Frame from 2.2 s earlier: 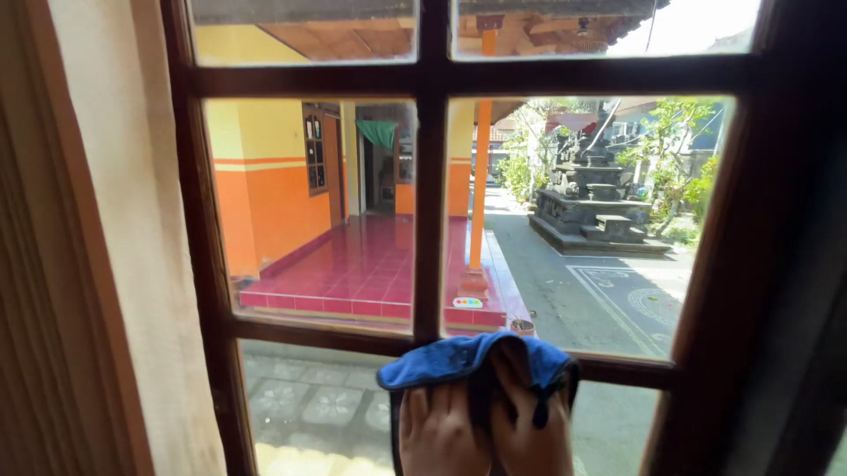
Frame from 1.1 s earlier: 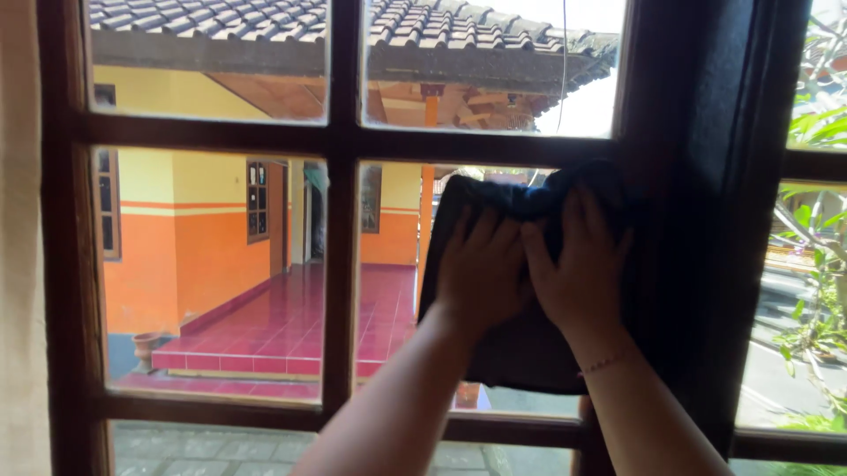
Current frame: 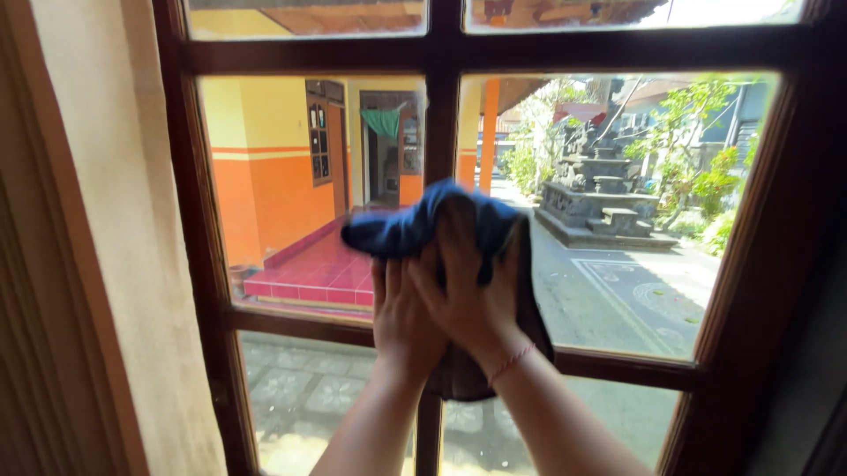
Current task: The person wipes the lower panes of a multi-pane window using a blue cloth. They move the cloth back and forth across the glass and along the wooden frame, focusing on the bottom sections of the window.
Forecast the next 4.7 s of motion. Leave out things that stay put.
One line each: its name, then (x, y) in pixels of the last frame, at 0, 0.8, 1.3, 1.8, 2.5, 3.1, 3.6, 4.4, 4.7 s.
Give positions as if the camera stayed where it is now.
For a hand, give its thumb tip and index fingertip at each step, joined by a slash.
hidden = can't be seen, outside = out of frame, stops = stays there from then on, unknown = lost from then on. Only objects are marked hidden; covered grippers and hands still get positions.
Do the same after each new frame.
blue and dark grey cloth: (457, 271) (611, 388) (602, 393) (427, 394) outside (360, 384) outside (352, 408) (339, 425)
left hand: (453, 294)/(433, 242) (612, 410)/(597, 360) (602, 414)/(568, 370) (416, 392)/(393, 359) outside (381, 386)/(362, 360) outside (382, 380)/(335, 357) (364, 416)/(340, 375)
right hand: (411, 271)/(438, 218) (621, 418)/(635, 357) (607, 443)/(626, 373) (431, 436)/(444, 369) outside (374, 445)/(398, 382) outside (364, 410)/(389, 375) (364, 455)/(370, 406)

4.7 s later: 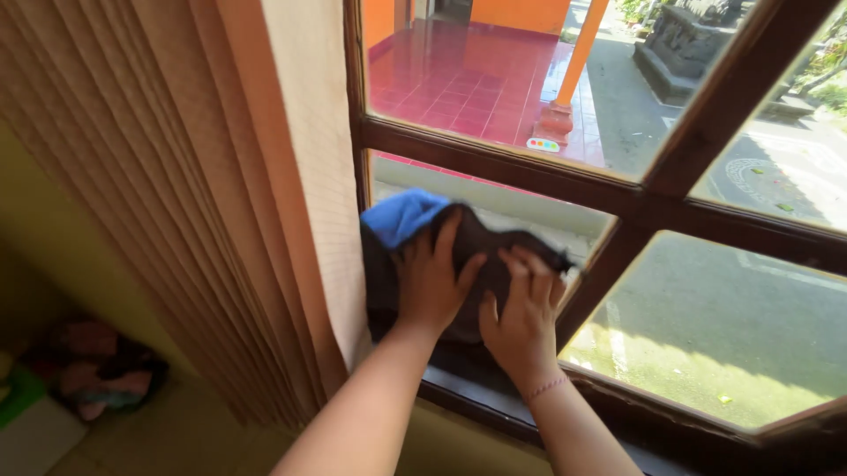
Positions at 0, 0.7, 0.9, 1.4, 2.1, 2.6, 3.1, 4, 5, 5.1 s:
blue and dark grey cloth: (457, 264) (451, 278) (467, 225) (444, 348) (480, 263) (442, 342) (469, 244) (471, 237) (434, 306) (444, 284)
left hand: (482, 260)/(457, 212) (460, 274)/(434, 235) (479, 212)/(442, 160) (448, 368)/(418, 323) (518, 261)/(467, 202) (457, 335)/(423, 303) (514, 225)/(450, 176) (480, 227)/(450, 179) (440, 300)/(407, 261) (455, 266)/(414, 224)
right hand: (485, 299)/(499, 252) (465, 307)/(494, 265) (487, 246)/(507, 203) (478, 389)/(474, 342) (494, 292)/(530, 240) (474, 394)/(482, 343) (503, 266)/(516, 221) (488, 257)/(492, 207) (443, 346)/(450, 289) (453, 315)/(459, 259)

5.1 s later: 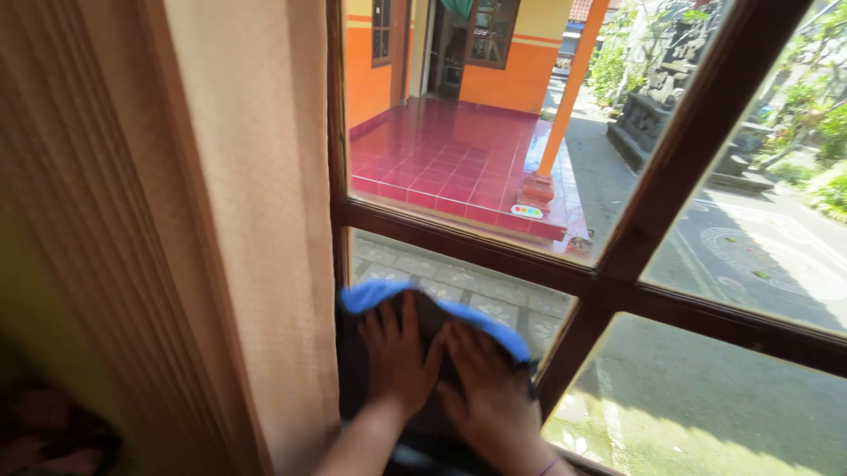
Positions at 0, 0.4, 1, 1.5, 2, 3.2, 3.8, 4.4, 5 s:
blue and dark grey cloth: (434, 357) (453, 353) (442, 379) (447, 369) (445, 395) (462, 355) (379, 303) (383, 388) (453, 430)
left hand: (445, 337)/(407, 293) (448, 348)/(434, 295) (466, 379)/(426, 334) (474, 370)/(445, 320) (464, 404)/(430, 354) (481, 362)/(479, 312) (383, 314)/(368, 279) (371, 408)/(368, 369) (473, 435)/(475, 421)
right hand: (442, 390)/(450, 332) (489, 407)/(480, 333) (462, 426)/(474, 368) (483, 402)/(480, 354) (480, 431)/(484, 378) (472, 374)/(498, 325) (386, 322)/(379, 275) (397, 433)/(390, 388) (481, 457)/(482, 424)

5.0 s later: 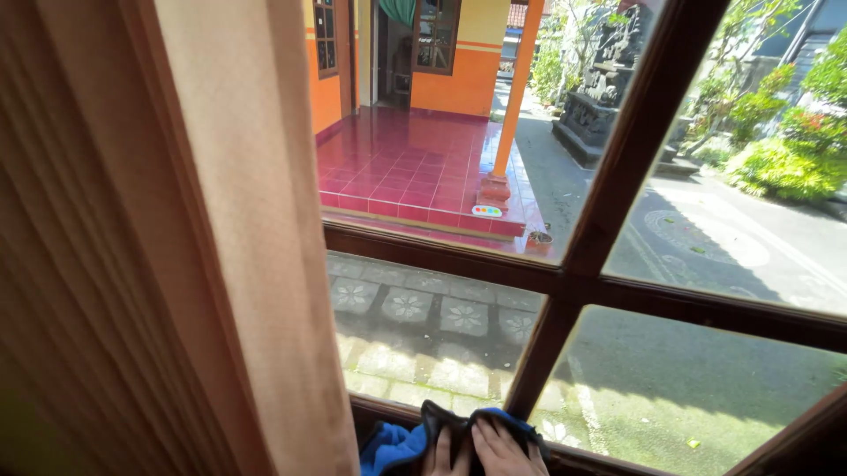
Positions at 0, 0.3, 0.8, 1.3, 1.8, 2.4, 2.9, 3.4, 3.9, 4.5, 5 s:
blue and dark grey cloth: (447, 439) (483, 397) (425, 326) (375, 342) (376, 410) (426, 432) (472, 352) (430, 419) (452, 373) (394, 309) (351, 325)
left hand: (467, 440)/(467, 426) (490, 414)/(494, 373) (424, 331)/(430, 305) (386, 379)/(381, 336) (390, 444)/(378, 404) (459, 447)/(468, 432) (509, 361)/(517, 315) (455, 429)/(457, 386) (472, 368)/(473, 321) (416, 301)/(408, 260) (363, 333)/(347, 307)
right hand: (478, 461)/(474, 428) (492, 440)/(503, 376) (438, 356)/(450, 295) (383, 365)/(365, 318) (390, 432)/(374, 398) (482, 424)/(477, 414) (488, 389)/(525, 321) (452, 462)/(469, 398) (473, 394)/(482, 337) (414, 353)/(425, 292) (359, 376)/(356, 318)

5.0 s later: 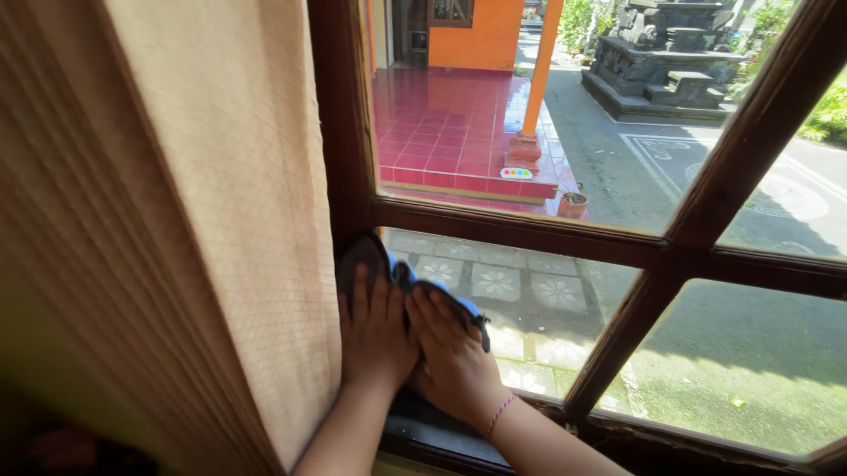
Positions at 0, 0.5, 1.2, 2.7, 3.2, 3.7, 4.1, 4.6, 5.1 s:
blue and dark grey cloth: (404, 307) (409, 386) (507, 316) (556, 345) (515, 415) (520, 302) (441, 282) (430, 378) (443, 327)
left hand: (415, 314)/(397, 287) (421, 409)/(397, 368) (529, 301)/(484, 250) (584, 342)/(582, 299) (534, 439)/(532, 399) (572, 301)/(588, 265) (449, 280)/(423, 239) (438, 395)/(410, 360) (455, 329)/(420, 280)
right hand: (416, 360)/(411, 300) (431, 438)/(424, 378) (549, 334)/(540, 272) (590, 378)/(598, 316) (539, 465)/(549, 405) (538, 355)/(587, 291) (451, 323)/(443, 265) (434, 419)/(418, 372) (459, 353)/(441, 304)

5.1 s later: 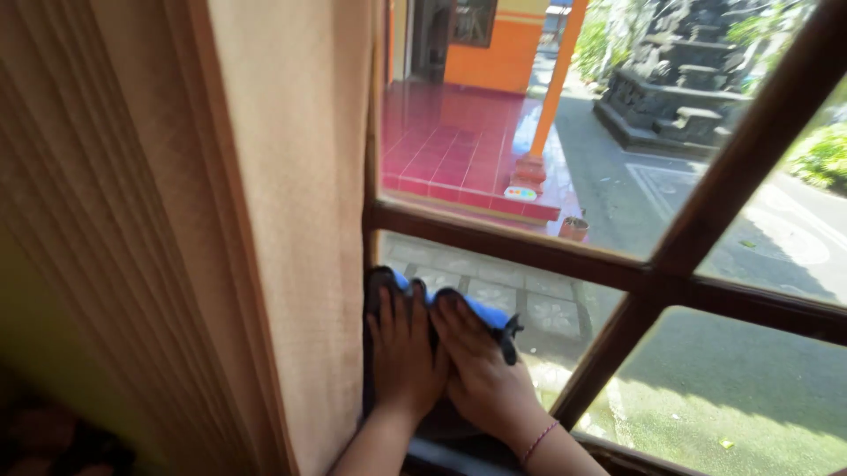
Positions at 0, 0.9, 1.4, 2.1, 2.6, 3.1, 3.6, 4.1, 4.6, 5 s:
blue and dark grey cloth: (434, 337) (464, 433) (515, 341) (415, 337) (423, 398) (473, 328) (469, 398) (489, 397) (458, 319) (425, 314)
left hand: (446, 341)/(416, 289) (499, 467)/(491, 422) (542, 353)/(538, 302) (419, 333)/(389, 306) (414, 418)/(400, 372) (495, 319)/(452, 267) (497, 402)/(500, 378) (509, 411)/(507, 369) (469, 313)/(455, 264) (427, 317)/(409, 274)
right hand: (449, 364)/(435, 314) outside/(493, 433) (552, 374)/(558, 321) (426, 366)/(412, 330) (456, 411)/(424, 387) (502, 351)/(489, 288) (507, 386)/(513, 370) (517, 435)/(518, 384) (466, 350)/(482, 298) (420, 351)/(424, 301)

